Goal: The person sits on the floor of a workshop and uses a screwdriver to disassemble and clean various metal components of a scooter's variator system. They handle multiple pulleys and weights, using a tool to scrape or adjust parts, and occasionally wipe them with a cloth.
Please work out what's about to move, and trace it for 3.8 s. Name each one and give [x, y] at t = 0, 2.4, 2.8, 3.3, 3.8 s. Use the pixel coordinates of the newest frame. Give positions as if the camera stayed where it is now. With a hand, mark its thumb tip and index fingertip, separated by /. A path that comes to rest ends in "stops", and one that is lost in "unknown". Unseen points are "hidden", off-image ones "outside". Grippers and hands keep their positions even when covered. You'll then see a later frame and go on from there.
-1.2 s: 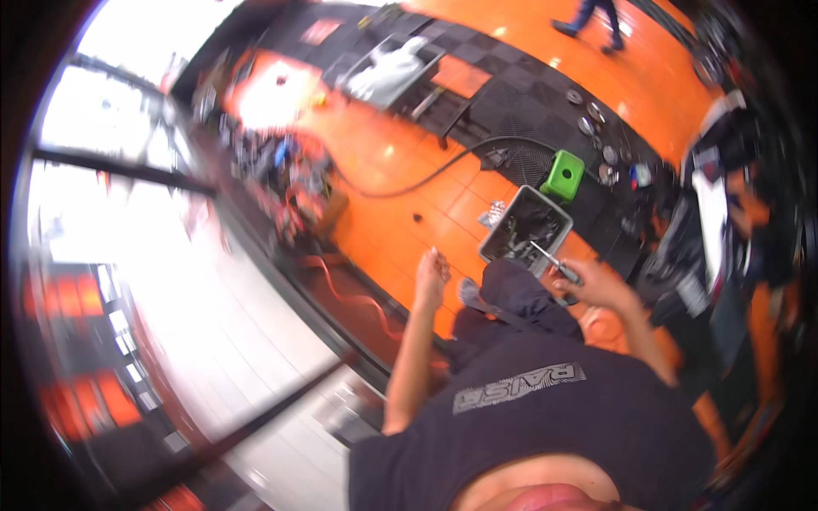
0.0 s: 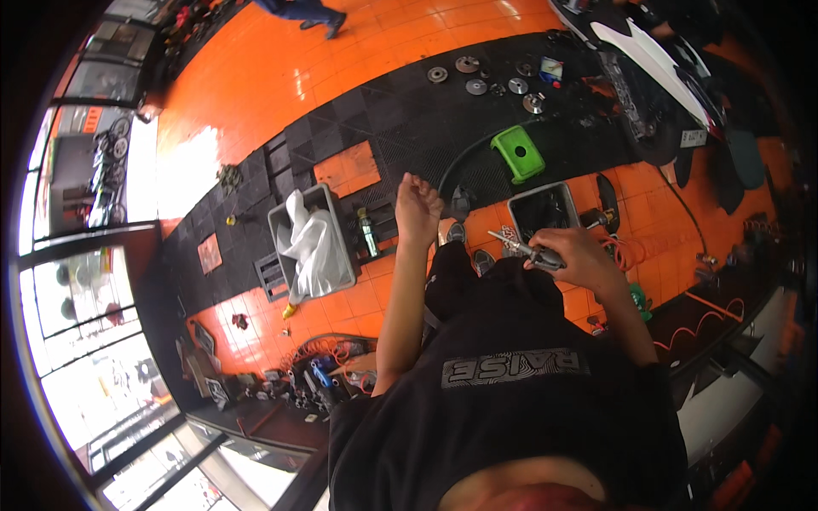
metal air blow gun: [534, 254] [518, 64] [511, 56] [523, 51] [517, 56]
left hand: [403, 175]/[413, 186] [447, 69]/[444, 74] [441, 60]/[428, 59] [484, 73]/[478, 63] [486, 103]/[481, 85]
right hand: [533, 268]/[531, 251] [514, 67]/[517, 64] [508, 60]/[513, 60] [520, 56]/[526, 53] [518, 60]/[521, 57]

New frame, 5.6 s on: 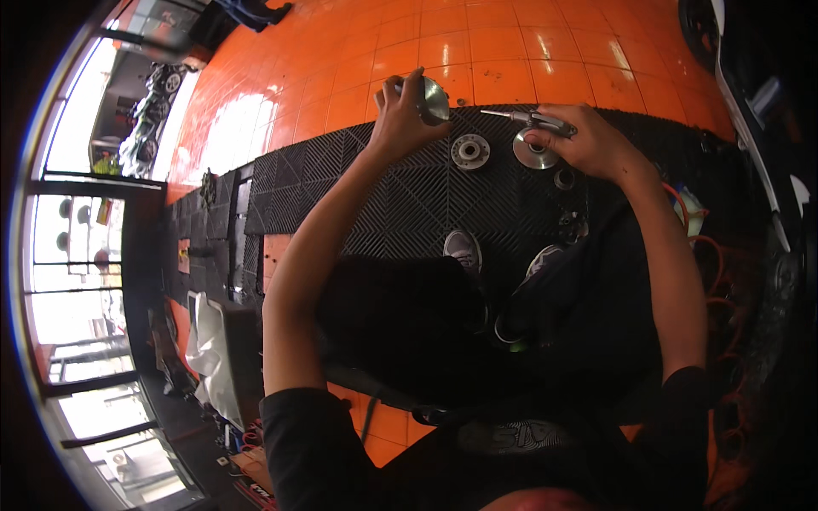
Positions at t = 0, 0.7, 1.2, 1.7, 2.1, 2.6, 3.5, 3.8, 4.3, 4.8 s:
metal air blow gun: [539, 121] [505, 139] [511, 142] [514, 140] [517, 139] [507, 146] [504, 155] [511, 155] stops
finned variator pulley disc: [429, 101] [436, 108] [440, 105] [442, 106] [441, 106] [433, 116] [434, 104] [424, 116] [430, 120] [437, 122]
left hand: [446, 130]/[415, 73] [455, 131]/[425, 81] [455, 130]/[432, 79] [459, 131]/[435, 79] [456, 129]/[437, 81] [434, 88]/[405, 110] [403, 81]/[428, 91] [405, 86]/[439, 93] [410, 87]/[451, 98] [414, 88]/[457, 95]
right hand: [528, 136]/[540, 131] [493, 152]/[511, 146] [502, 156]/[522, 148] [502, 155]/[524, 147] [501, 153]/[524, 146] [498, 159]/[518, 149] [497, 170]/[518, 156] [497, 176]/[516, 166] stops

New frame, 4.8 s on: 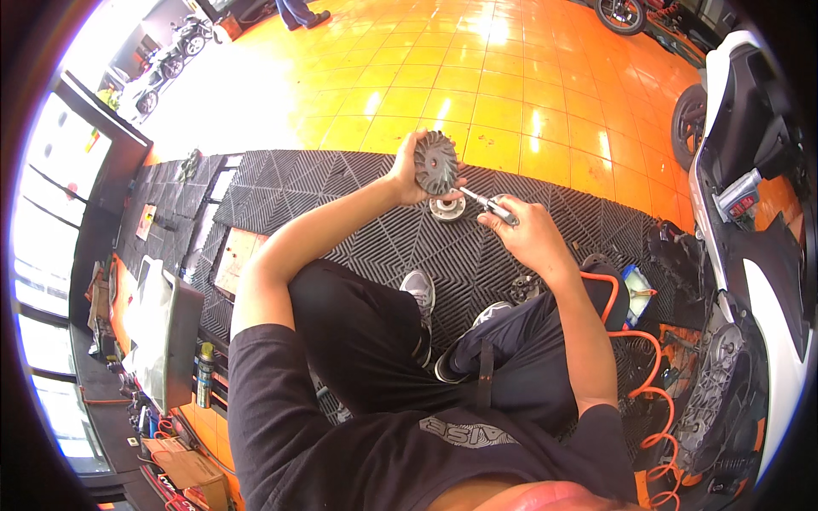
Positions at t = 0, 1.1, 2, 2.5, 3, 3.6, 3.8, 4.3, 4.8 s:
metal air blow gun: [496, 208] [503, 208] [521, 191] [525, 193] [520, 194] stops
finned variator pulley disc: [436, 164] [440, 170] [443, 165] [457, 180] [452, 180] [448, 175] stops
left hand: [426, 129]/[458, 146] [437, 133]/[467, 159] [442, 130]/[472, 153] [457, 140]/[487, 163] [451, 140]/[481, 162] [441, 136]/[475, 157] stops
right hand: [480, 222]/[496, 218] [488, 222]/[502, 215] [504, 205]/[514, 208] [513, 200]/[522, 201] [508, 203]/[521, 202] [504, 205]/[519, 205] [503, 208]/[517, 209] stops

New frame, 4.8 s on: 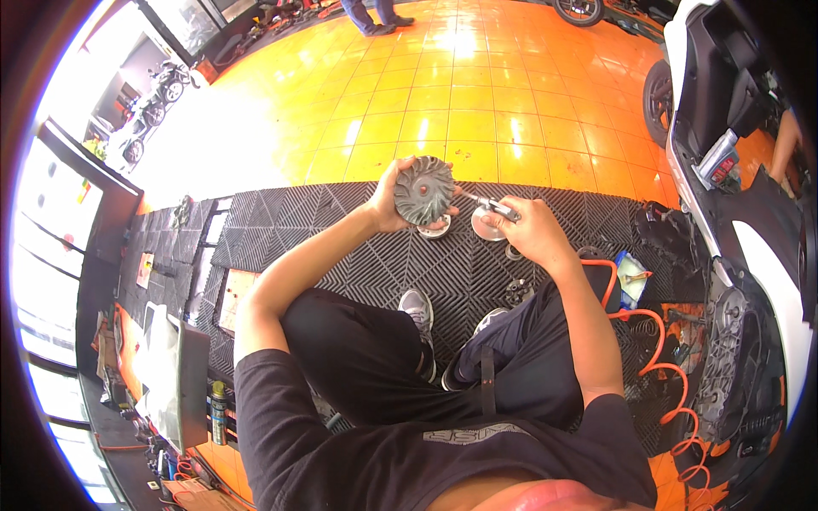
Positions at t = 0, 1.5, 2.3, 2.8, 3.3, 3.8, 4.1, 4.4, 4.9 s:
metal air blow gun: [496, 207] [493, 215] [477, 220] [481, 205] [473, 201] [479, 216] [492, 205] [492, 206] [494, 199]
right hand: [485, 219]/[500, 218] [483, 226]/[499, 223] [466, 234]/[484, 226] [468, 222]/[481, 217] [462, 219]/[477, 214] [467, 233]/[483, 227] [476, 222]/[492, 218] [483, 214]/[495, 211] [482, 211]/[493, 211]

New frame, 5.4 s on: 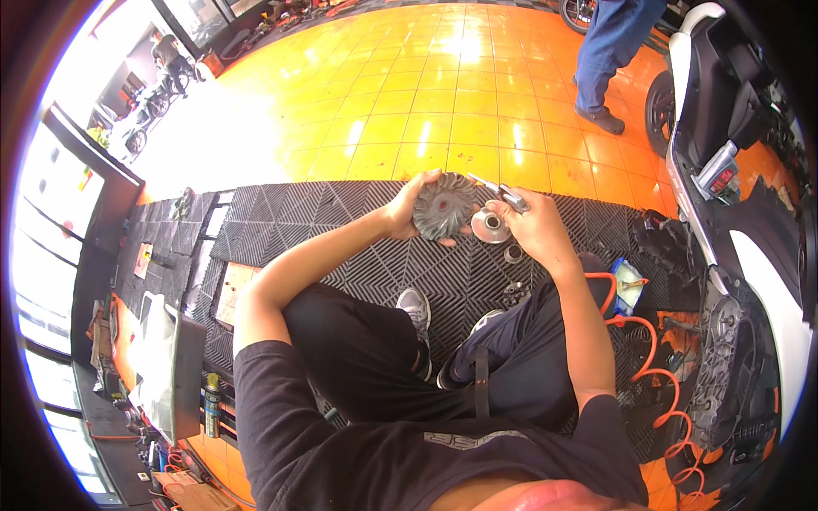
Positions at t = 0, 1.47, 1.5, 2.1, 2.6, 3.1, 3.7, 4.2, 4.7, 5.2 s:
metal air blow gun: [504, 193] [474, 225] [473, 229] [476, 229] [470, 231] [472, 225] [485, 217] [483, 223] [479, 217] [479, 228]
finned variator pulley disc: [444, 206] [421, 185] stops
left hand: [438, 168]/[473, 190] [404, 154]/[443, 161] stops
right hand: [489, 204]/[495, 208] [463, 240]/[478, 230] [463, 239]/[479, 230] [463, 241]/[478, 233] [458, 243]/[473, 237] [461, 237]/[475, 233] [476, 230]/[487, 230] [471, 233]/[486, 233] [477, 227]/[489, 227] [476, 241]/[485, 238]

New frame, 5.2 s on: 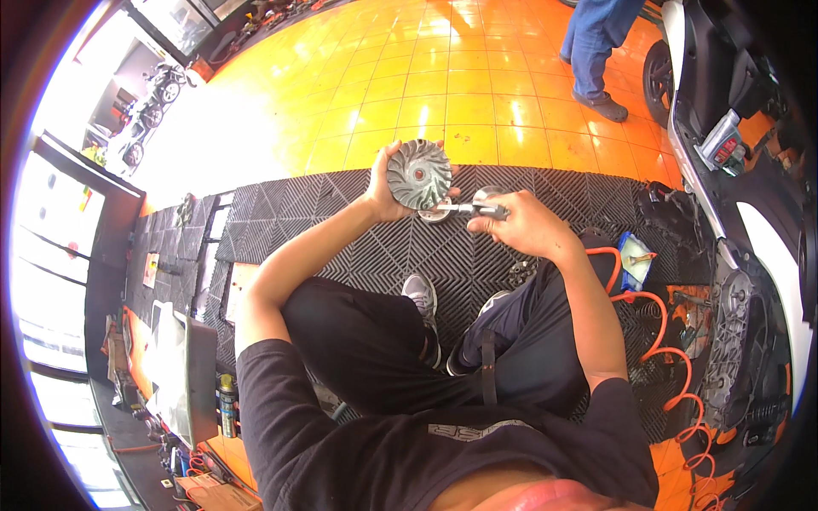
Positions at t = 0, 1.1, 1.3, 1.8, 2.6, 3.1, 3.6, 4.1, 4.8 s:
metal air blow gun: [478, 210] [479, 206] [470, 206] [487, 180] [501, 174] [478, 196] [509, 189] [514, 183] [502, 187]
finned variator pulley disc: [419, 174] [422, 179] [425, 180] [430, 184] [430, 174] [431, 177] [425, 155] [452, 174] [449, 170]
left hand: [398, 140]/[442, 143] [404, 142]/[449, 151] [410, 144]/[451, 153] [414, 143]/[457, 156] [409, 134]/[460, 147] [408, 137]/[454, 144] [445, 176]/[421, 130] [455, 202]/[458, 151] [462, 195]/[435, 142]
right hand: [475, 223]/[485, 219] [472, 219]/[484, 217] [465, 215]/[479, 216] [480, 189]/[485, 183] [488, 186]/[493, 176] [468, 211]/[478, 212] [498, 206]/[507, 209] [500, 198]/[516, 200] [492, 199]/[507, 196]

